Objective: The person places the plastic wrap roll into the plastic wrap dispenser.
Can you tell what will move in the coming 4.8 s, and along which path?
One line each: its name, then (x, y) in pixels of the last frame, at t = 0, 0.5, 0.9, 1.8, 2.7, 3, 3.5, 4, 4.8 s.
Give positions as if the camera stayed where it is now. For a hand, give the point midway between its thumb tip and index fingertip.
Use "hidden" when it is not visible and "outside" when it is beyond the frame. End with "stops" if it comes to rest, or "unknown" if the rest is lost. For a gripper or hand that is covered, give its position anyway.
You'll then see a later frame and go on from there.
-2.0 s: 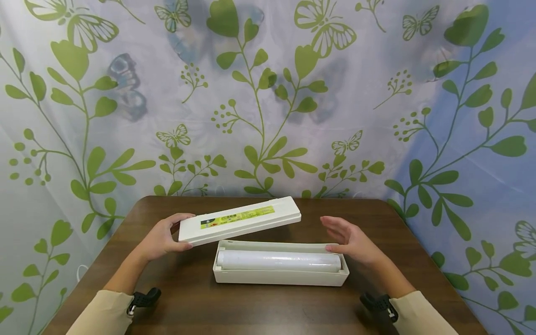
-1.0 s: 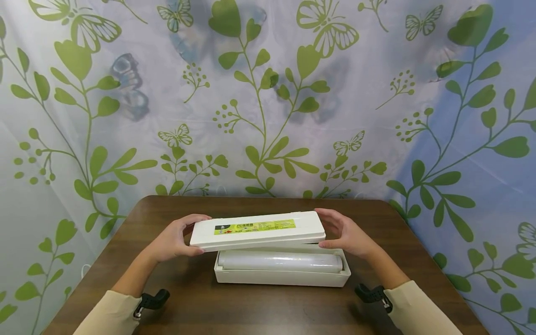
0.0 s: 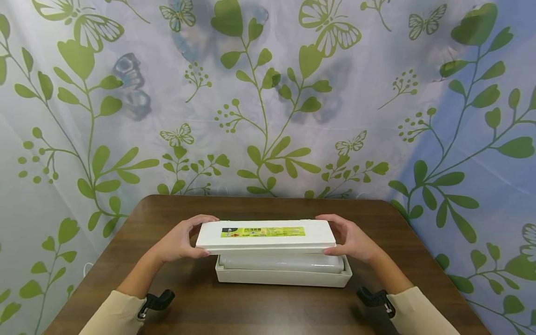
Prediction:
white dispenser lid with green label: (266, 235) (272, 238) (277, 239) (283, 247) (284, 251) stops
left hand: (217, 238) (222, 239) (226, 239) (232, 246) (233, 249) stops
right hand: (324, 235) (331, 238) (336, 241) (341, 248) (342, 253) stops

